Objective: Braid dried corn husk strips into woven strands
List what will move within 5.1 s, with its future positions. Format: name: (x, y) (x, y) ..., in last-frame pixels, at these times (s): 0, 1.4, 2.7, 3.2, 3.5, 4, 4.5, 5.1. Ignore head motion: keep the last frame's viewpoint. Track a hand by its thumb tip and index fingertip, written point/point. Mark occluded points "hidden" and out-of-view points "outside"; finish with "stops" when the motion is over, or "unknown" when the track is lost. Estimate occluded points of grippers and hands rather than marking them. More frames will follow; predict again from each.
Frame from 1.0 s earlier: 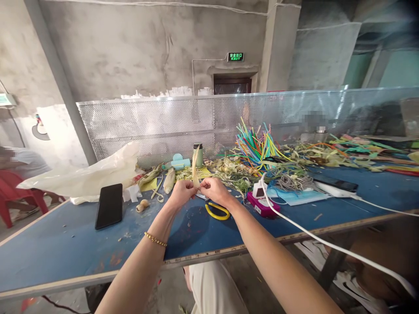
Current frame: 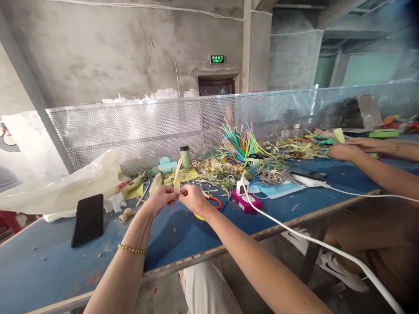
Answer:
long pale corn husk strip: (177, 178) (175, 180) (193, 172) (202, 160) (202, 159) (181, 177) (171, 186) (165, 193)
left hand: (177, 197)/(175, 200) (180, 184)/(176, 195) (167, 185)/(164, 194) (165, 185)/(164, 186) unknown
right hand: (182, 196)/(180, 197) (180, 188)/(180, 192) (189, 183)/(192, 186) (201, 169)/(203, 172) (201, 167)/(204, 172) (184, 182)/(187, 185) (177, 193)/(182, 196) (171, 202)/(176, 206)

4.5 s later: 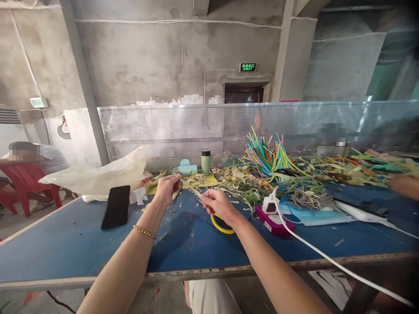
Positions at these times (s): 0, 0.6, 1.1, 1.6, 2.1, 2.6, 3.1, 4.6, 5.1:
long pale corn husk strip: (193, 190) (187, 196) (204, 198) (205, 214) (196, 189) (195, 193) (200, 189) (193, 205) (196, 194)
left hand: (185, 177)/(184, 178) (176, 181)/(176, 178) (185, 187)/(186, 183) (201, 218)/(205, 215) (194, 186)/(194, 187) (193, 188)/(192, 189) (203, 190)/(202, 197) stops
right hand: (199, 198)/(204, 202) (192, 206)/(196, 211) (231, 191)/(231, 197) (224, 204)/(225, 205) (198, 203)/(200, 204) (198, 193)/(200, 191) (203, 188)/(202, 188) (202, 187)/(201, 179) (201, 188)/(203, 189)

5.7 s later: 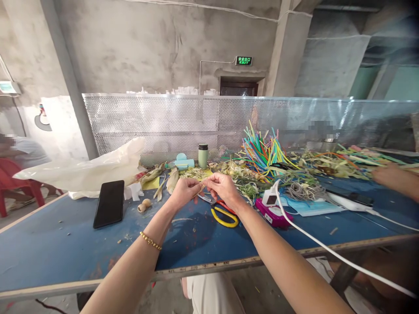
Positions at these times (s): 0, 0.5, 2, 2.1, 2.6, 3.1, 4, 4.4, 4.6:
long pale corn husk strip: (201, 185) (202, 184) (198, 206) (197, 206) (196, 205) (201, 189) (200, 197) (203, 185) (203, 185)

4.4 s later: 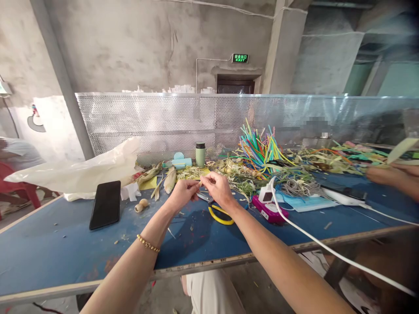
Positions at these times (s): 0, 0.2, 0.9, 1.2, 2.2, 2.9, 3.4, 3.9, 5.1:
long pale corn husk strip: (200, 183) (200, 183) (203, 182) (195, 198) (206, 181) (200, 182) (210, 192) (200, 181) (196, 189)
left hand: (205, 184)/(200, 194) (205, 183)/(200, 194) (206, 184)/(203, 195) (206, 188)/(205, 191) (203, 186)/(201, 197) (201, 184)/(202, 192) (195, 181)/(197, 188) (190, 178)/(194, 184) (202, 180)/(203, 186)
right hand: (201, 177)/(205, 185) (201, 177)/(205, 185) (204, 173)/(207, 182) (206, 171)/(208, 179) (208, 171)/(211, 181) (207, 172)/(208, 182) (235, 193)/(232, 193) (210, 184)/(208, 184) (199, 177)/(200, 176)

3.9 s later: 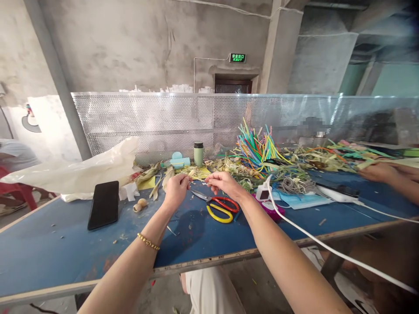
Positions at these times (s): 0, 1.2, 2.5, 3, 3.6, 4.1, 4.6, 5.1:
long pale corn husk strip: (198, 180) (195, 187) (189, 191) (189, 192) (192, 190) (194, 189) (190, 186) (184, 183)
left hand: (188, 177)/(192, 183) (200, 178)/(201, 185) (191, 171)/(193, 173) (190, 172)/(196, 175) (192, 172)/(197, 173) (191, 172)/(196, 173) (188, 170)/(192, 171) (185, 167)/(188, 168)
right hand: (208, 183)/(206, 183) (197, 175)/(198, 175) (191, 182)/(193, 187) (192, 187)/(193, 190) (192, 183)/(194, 186) (190, 182)/(194, 187) (187, 187)/(193, 190) (183, 191)/(190, 194)

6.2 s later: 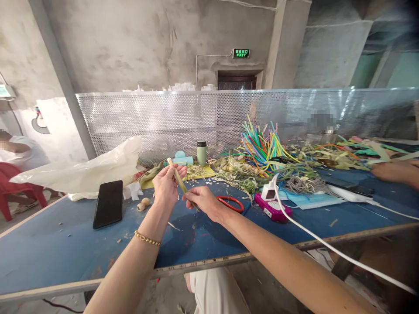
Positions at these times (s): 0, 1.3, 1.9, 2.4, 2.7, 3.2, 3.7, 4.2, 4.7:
long pale corn husk strip: (179, 180) (184, 174) (185, 172) (181, 178) (180, 180) (179, 181) stops
left hand: (176, 165)/(177, 165) (180, 169)/(183, 166) (187, 172)/(188, 171) (180, 173)/(181, 169) (177, 172)/(177, 167) (175, 173)/(174, 167) (171, 170)/(171, 165) (165, 167)/(165, 166) (205, 189)/(210, 189)
right hand: (182, 194)/(184, 201) (200, 188)/(203, 194) (196, 189)/(197, 195) (193, 194)/(193, 200) (191, 196)/(192, 202) (190, 197)/(190, 203) (190, 198)/(190, 205) (193, 197)/(194, 204) (203, 194)/(204, 202)

